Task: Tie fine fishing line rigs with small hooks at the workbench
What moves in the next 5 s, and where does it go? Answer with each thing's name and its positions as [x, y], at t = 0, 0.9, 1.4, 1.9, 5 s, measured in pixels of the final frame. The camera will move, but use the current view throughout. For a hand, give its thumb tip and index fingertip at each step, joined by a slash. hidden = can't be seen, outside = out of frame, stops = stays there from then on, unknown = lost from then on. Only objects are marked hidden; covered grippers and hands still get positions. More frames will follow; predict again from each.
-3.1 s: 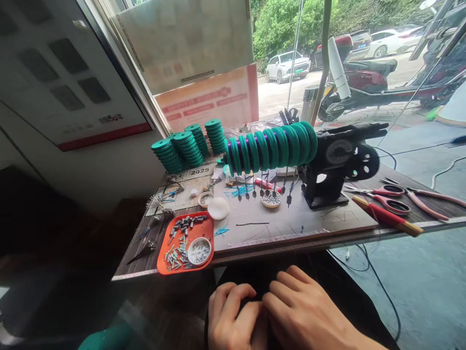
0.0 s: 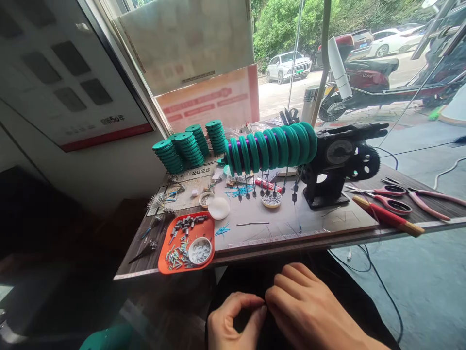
right hand: [275, 290]/[278, 315] [278, 295]/[277, 315] [276, 295]/[276, 316] [276, 294]/[276, 315] [274, 195]/[275, 200]

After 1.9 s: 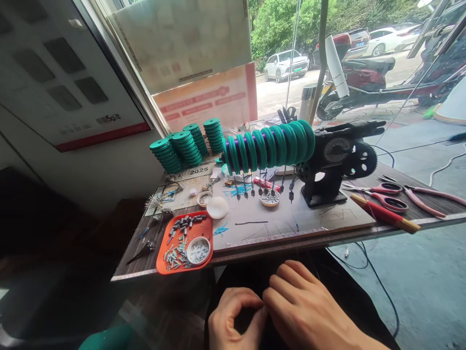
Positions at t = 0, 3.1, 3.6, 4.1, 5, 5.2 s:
fine fishing line rig: [264, 304] hidden hidden hidden [271, 285] [271, 286]
right hand: [275, 293]/[275, 314] [273, 195]/[273, 199] [269, 197]/[271, 191] [285, 245]/[286, 252] [273, 286]/[272, 293] [272, 287]/[271, 295]

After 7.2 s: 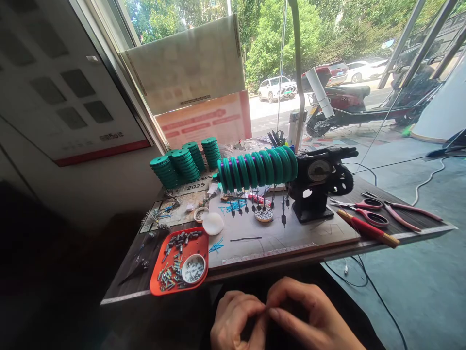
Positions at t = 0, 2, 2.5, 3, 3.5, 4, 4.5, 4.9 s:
right hand: [268, 308]/[270, 318] [264, 302]/[266, 310] [264, 301]/[266, 312] [264, 303]/[267, 314] [276, 237]/[275, 244] [274, 286]/[267, 292] [268, 307]/[271, 318] [276, 296]/[278, 309]

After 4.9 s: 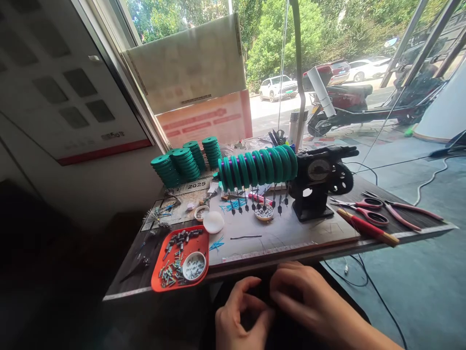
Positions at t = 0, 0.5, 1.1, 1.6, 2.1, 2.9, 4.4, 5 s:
left hand: [267, 311]/[261, 283] [282, 318]/[266, 290] [267, 298]/[260, 301] [268, 299]/[262, 301] [271, 302]/[265, 304] [272, 305]/[268, 309] [251, 296]/[261, 303] [254, 293]/[263, 302]
right hand: [275, 293]/[277, 306] [274, 303]/[276, 315] [271, 293]/[275, 310] [275, 293]/[275, 312] [272, 294]/[271, 308] [276, 296]/[274, 313] [267, 287]/[264, 294] [269, 284]/[272, 301]

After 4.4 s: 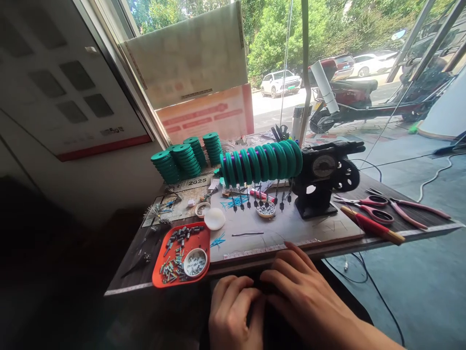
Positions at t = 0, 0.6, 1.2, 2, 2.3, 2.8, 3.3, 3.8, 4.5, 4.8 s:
left hand: [252, 292]/[262, 300] [255, 290]/[264, 299] [256, 290]/[262, 297] [258, 296]/[263, 309] [259, 300]/[264, 311] [263, 300]/[270, 307] [262, 303]/[267, 312] [260, 296]/[265, 306] [262, 293]/[264, 305] [256, 287]/[259, 302]
right hand: [268, 284]/[265, 291] [270, 281]/[274, 298] [272, 280]/[273, 296] [270, 287]/[279, 308] [270, 289]/[280, 309] [270, 289]/[280, 307] [272, 293]/[283, 313] [270, 287]/[281, 307] [273, 281]/[279, 298] [274, 278]/[282, 297]

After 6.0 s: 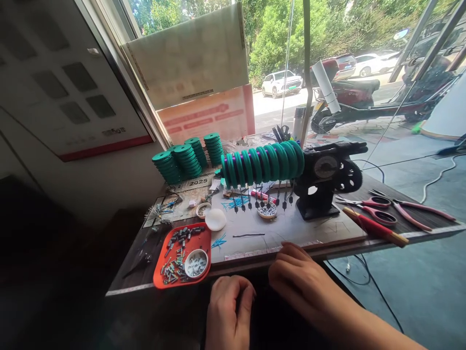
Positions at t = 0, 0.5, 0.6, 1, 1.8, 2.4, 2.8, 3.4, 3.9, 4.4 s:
fine fishing line rig: [266, 287] [262, 288] [262, 287] [263, 287] [260, 293] [262, 300] [260, 299] [251, 282] [241, 259] [241, 261]
tiny white rig bead: hidden hidden hidden hidden hidden [244, 295] [247, 295] [250, 281] hidden hidden
left hand: [248, 284]/[252, 302] [196, 258]/[200, 262] [196, 259]/[201, 261] [198, 260]/[202, 265] [196, 262]/[199, 266] [244, 293]/[232, 291] [249, 293]/[231, 292] [246, 294]/[257, 287] [242, 292]/[236, 264] [236, 291]/[233, 263]
right hand: [274, 278]/[280, 295] [270, 282]/[275, 301] [269, 282]/[274, 302] [269, 282]/[275, 299] [267, 289]/[272, 306] [275, 296]/[272, 310] [271, 294]/[269, 310] [257, 277]/[255, 293] [247, 256]/[246, 265] [246, 257]/[246, 265]

